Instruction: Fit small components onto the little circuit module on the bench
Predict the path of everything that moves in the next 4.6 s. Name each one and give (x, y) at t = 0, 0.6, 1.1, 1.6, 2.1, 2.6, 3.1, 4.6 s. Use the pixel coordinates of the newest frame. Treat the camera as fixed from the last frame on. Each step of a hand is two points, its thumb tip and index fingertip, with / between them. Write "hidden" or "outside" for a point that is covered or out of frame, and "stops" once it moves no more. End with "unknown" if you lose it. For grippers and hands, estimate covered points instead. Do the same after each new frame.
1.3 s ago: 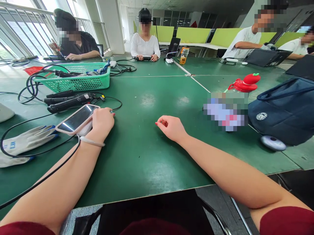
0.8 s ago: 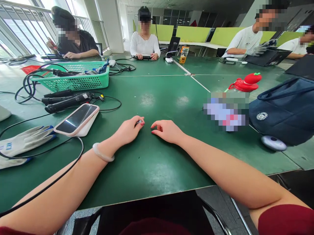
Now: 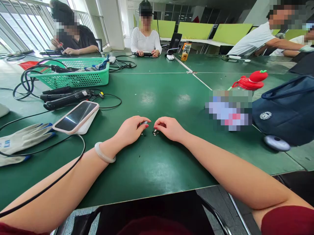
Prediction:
left hand: (147, 124)/(150, 122) (149, 123)/(152, 122) (150, 128)/(152, 124) (153, 129)/(152, 121) (154, 131)/(155, 120) (153, 133)/(156, 115) (153, 132)/(158, 114) (151, 128)/(155, 127)

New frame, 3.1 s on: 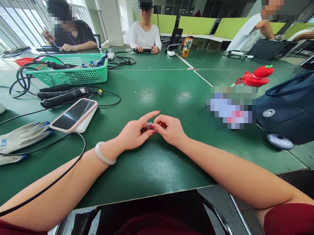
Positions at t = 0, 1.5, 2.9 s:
left hand: (153, 130)/(158, 112) (151, 126)/(155, 126) (147, 124)/(149, 119)
right hand: (150, 124)/(156, 129) (156, 128)/(157, 130) (157, 131)/(156, 130)

